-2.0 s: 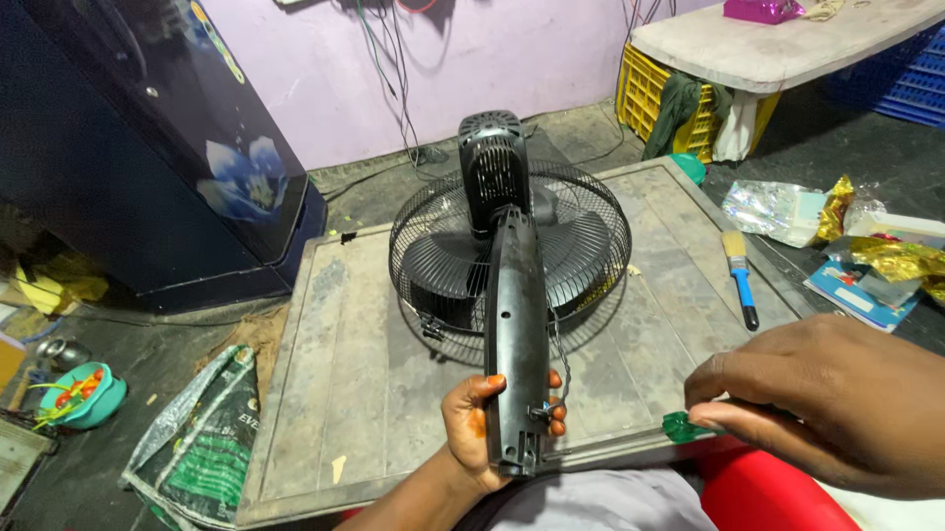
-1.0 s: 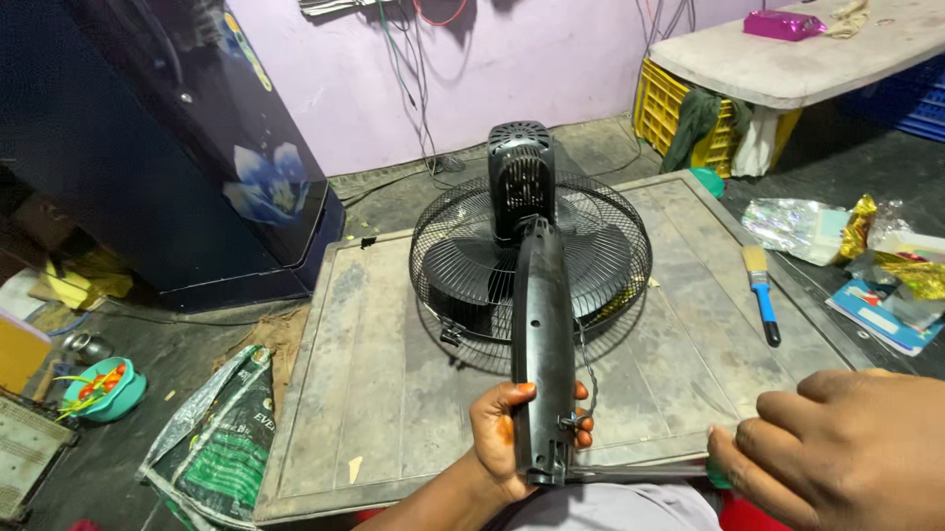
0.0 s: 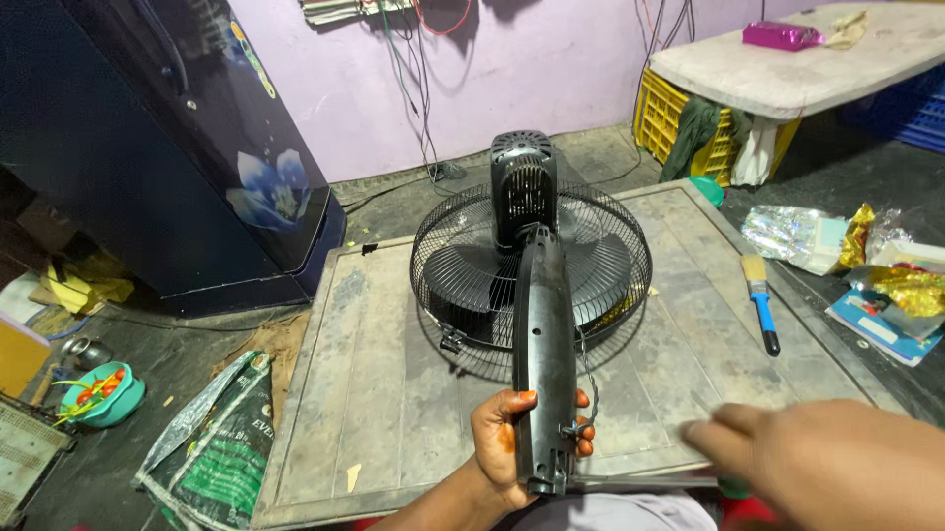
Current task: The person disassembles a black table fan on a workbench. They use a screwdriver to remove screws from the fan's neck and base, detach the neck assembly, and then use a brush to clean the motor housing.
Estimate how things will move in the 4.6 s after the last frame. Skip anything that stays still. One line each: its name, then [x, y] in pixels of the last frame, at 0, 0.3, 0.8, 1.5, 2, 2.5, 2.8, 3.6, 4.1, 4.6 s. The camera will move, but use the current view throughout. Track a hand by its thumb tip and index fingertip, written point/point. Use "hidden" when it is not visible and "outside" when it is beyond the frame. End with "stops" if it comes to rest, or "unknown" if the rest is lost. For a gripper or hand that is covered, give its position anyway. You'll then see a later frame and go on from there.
green-handled screwdriver: [718, 484] [689, 495] [685, 477] [704, 475] [718, 474] [650, 487] [649, 492] [642, 496] [686, 405] [730, 313]
left hand: [528, 390]/[581, 396] [530, 392]/[581, 398] [519, 392]/[573, 397] [527, 399]/[585, 403] [522, 394]/[576, 394] [529, 398]/[575, 389] [530, 403]/[565, 382] [528, 405]/[571, 394] [532, 407]/[571, 389] [565, 402]/[570, 369]
right hand: [730, 501]/[756, 462] [713, 501]/[751, 491] [750, 487]/[709, 456] [744, 500]/[689, 475] [746, 483]/[689, 461] [741, 496]/[689, 468] [697, 503]/[694, 488] [700, 510]/[725, 481] [716, 494]/[741, 474] [761, 340]/[736, 293]

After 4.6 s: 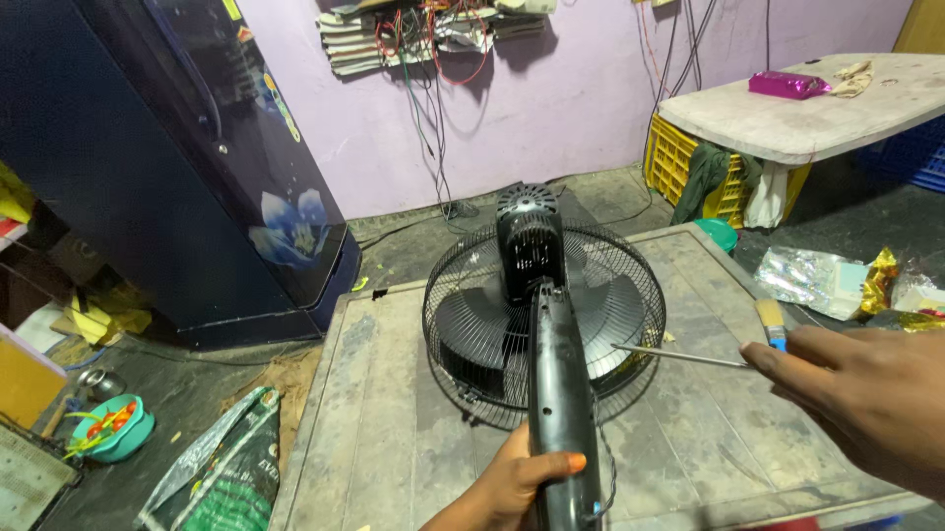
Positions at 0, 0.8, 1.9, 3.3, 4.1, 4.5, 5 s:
black table fan: [545, 333] [541, 328] [529, 308] [523, 313] [529, 316] [535, 316] [523, 316]
green-handled screwdriver: [743, 364] [728, 429] [790, 420] [705, 420] hidden hidden [740, 428]
left hand: [577, 458]/[580, 420] [530, 457]/[534, 432] [349, 314]/[346, 287] [452, 388]/[431, 342] [472, 407]/[470, 383] [474, 408]/[475, 405] [502, 465]/[497, 451]
right hand: [777, 394]/[748, 343] [731, 451]/[715, 429] [790, 434]/[773, 406] [712, 435]/[707, 412] [612, 408]/[584, 317] [631, 405]/[604, 320] [606, 413]/[576, 334]

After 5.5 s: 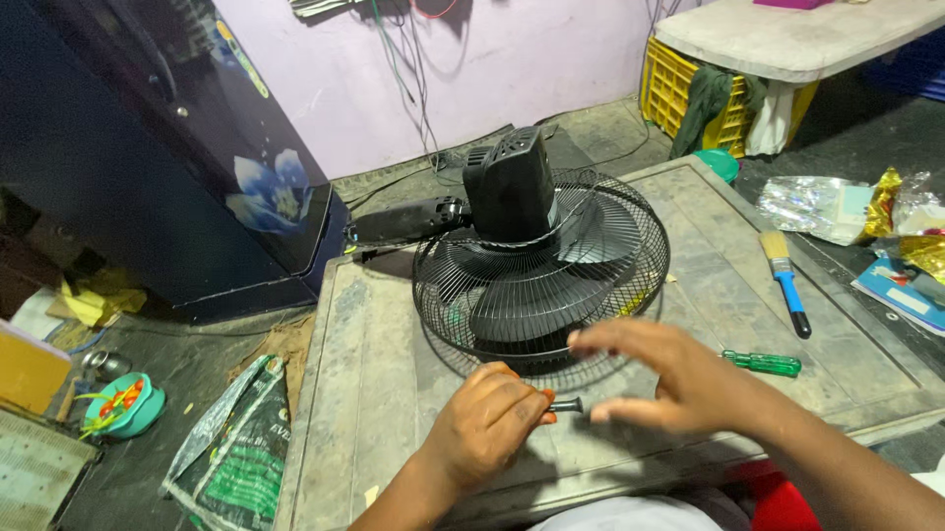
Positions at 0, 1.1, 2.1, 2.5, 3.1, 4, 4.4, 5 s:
black table fan: [527, 257] [527, 257] [527, 257] [527, 257] [527, 257] [530, 267] [541, 279] [544, 282]
small black plastic pin: [563, 406] [614, 408] [586, 355] [586, 359] [583, 358] [616, 299] [610, 308] [551, 235]
left hand: [553, 422]/[547, 402] [625, 410]/[614, 404] [592, 365]/[583, 346] [591, 368]/[576, 357] [590, 367]/[571, 363] [542, 182]/[507, 138] [508, 218]/[513, 160] [493, 226]/[521, 166]
right hand: [601, 417]/[578, 346] [631, 404]/[615, 392] [613, 374]/[603, 345] [608, 375]/[597, 347] [606, 373]/[596, 344] [627, 307]/[616, 287] [617, 323]/[613, 307] [552, 255]/[566, 240]

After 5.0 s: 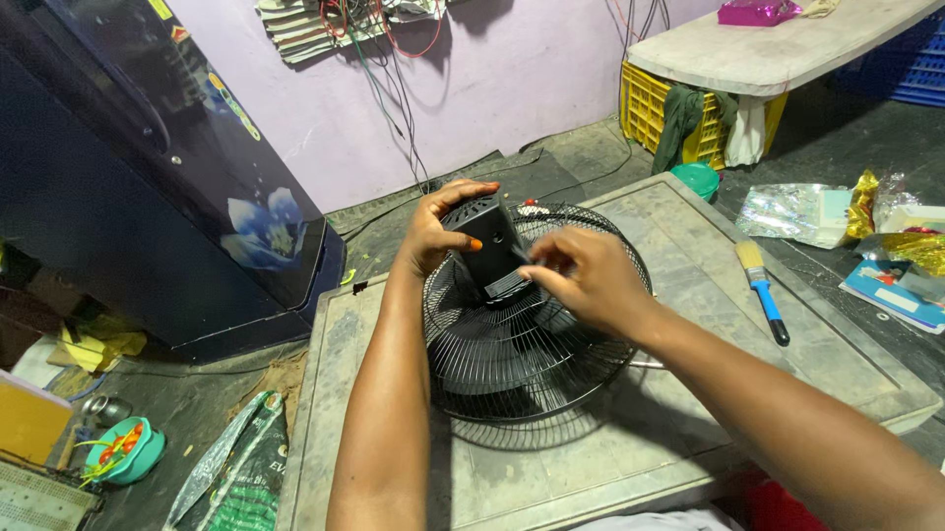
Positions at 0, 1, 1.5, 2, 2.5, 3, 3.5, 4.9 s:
small black plastic pin: [523, 257] [493, 251] [492, 248] hidden hidden hidden hidden [508, 240]
left hand: [468, 251]/[492, 191] [472, 259]/[494, 196] [476, 257]/[496, 195] [478, 255]/[492, 194] [480, 251]/[488, 191] [487, 247]/[499, 191] [517, 230]/[523, 182] [494, 238]/[497, 186]
right hand: [525, 276]/[538, 260] [498, 262]/[503, 183] [497, 251]/[501, 184] [497, 262]/[519, 227] [499, 249]/[516, 240] [505, 245]/[525, 239] [534, 226]/[561, 227] [508, 239]/[521, 230]

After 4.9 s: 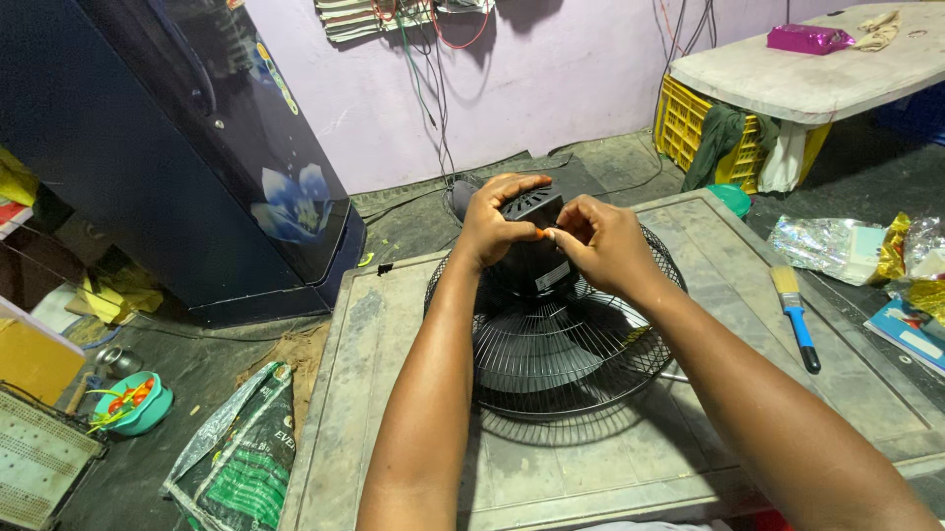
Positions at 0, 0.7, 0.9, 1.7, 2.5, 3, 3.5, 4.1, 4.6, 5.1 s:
black table fan: [549, 302] [550, 303] [546, 303] [546, 301] [541, 294] [536, 294] [540, 292] [533, 298] stops
blue-handled paintbrush: [796, 317] [796, 317] [796, 317] [796, 317] [796, 317] [796, 317] [796, 317] [791, 299] [753, 237] [604, 372]
small black plastic pin: [551, 236] hidden hidden [556, 228] [666, 304] hidden hidden hidden hidden hidden
left hand: [537, 233]/[545, 182] [549, 231]/[556, 181] [552, 227]/[556, 180] [531, 235]/[542, 183] [541, 224]/[532, 179] [575, 221]/[508, 168] [516, 267]/[454, 228] [483, 325]/[435, 288] stops
right hand: [552, 235]/[565, 228] [565, 226]/[588, 229] [570, 225]/[591, 227] [558, 229]/[574, 233] [668, 313]/[684, 304] [691, 357]/[695, 324] [690, 347]/[696, 312] [778, 327]/[800, 305] [774, 266]/[743, 242] [584, 381]/[579, 383]

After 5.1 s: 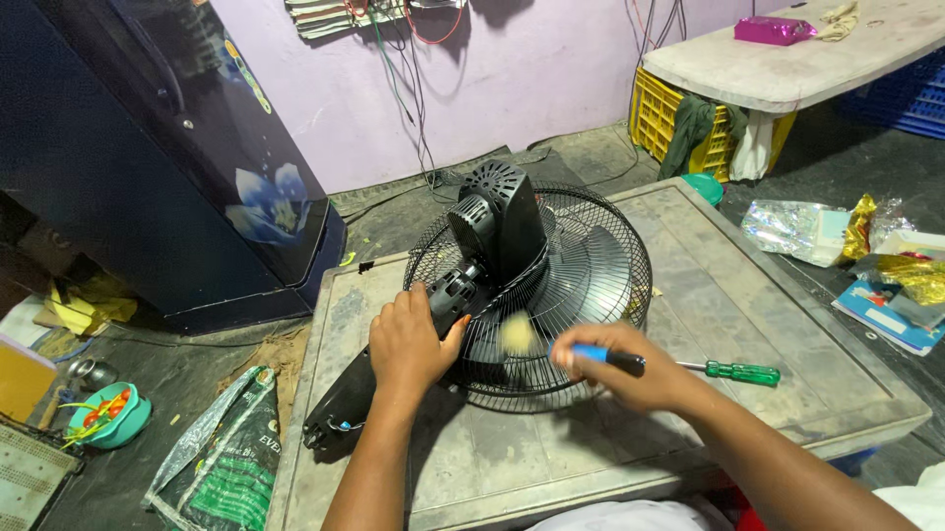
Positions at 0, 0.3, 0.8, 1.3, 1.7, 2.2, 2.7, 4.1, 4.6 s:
blue-handled paintbrush: [576, 350] [609, 296] [564, 312] [510, 320] [508, 301] [505, 276] [491, 310] [543, 257] [558, 283]
right hand: [565, 368]/[561, 370] [597, 300]/[589, 296] [546, 333]/[541, 330] [493, 324]/[488, 332] [497, 318]/[489, 318] [498, 297]/[500, 281] [482, 306]/[482, 291] [546, 293]/[536, 254] [551, 286]/[547, 281]

